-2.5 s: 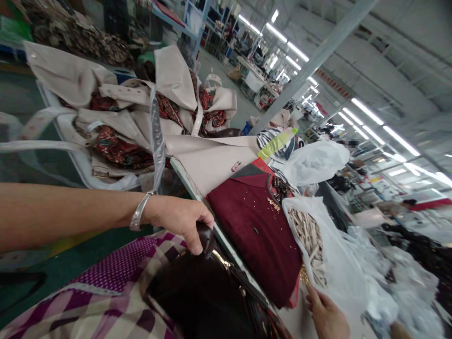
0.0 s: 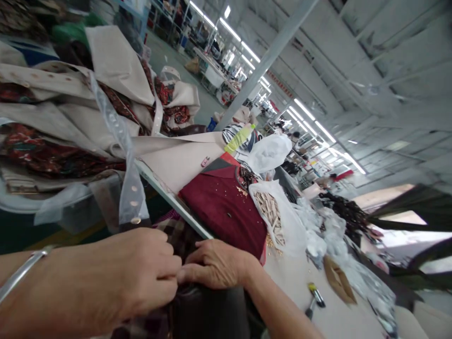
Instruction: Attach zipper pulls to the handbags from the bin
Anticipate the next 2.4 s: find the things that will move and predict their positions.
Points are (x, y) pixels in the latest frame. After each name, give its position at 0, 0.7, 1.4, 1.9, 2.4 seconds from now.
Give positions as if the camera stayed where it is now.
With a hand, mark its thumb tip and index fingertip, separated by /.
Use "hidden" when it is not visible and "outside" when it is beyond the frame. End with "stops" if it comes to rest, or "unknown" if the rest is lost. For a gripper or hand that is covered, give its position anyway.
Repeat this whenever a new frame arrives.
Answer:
dark brown leather handbag: (206, 309) (216, 307) (225, 304) (231, 302) outside
left hand: (157, 292)/(154, 299) (198, 292)/(201, 291) unknown
right hand: (171, 281)/(184, 288) (232, 307)/(219, 287) (237, 190)/(239, 192) (237, 210)/(236, 213) (217, 308)/(213, 311)

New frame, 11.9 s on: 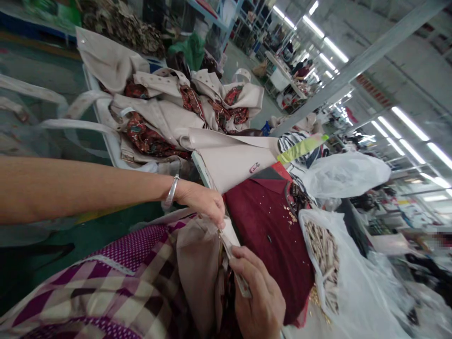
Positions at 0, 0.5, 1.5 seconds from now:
beige handbag with patterned lining: (210, 275) (211, 270) (231, 266)
right hand: (244, 269)/(232, 265) (238, 275)/(225, 269) (250, 252)/(247, 250)

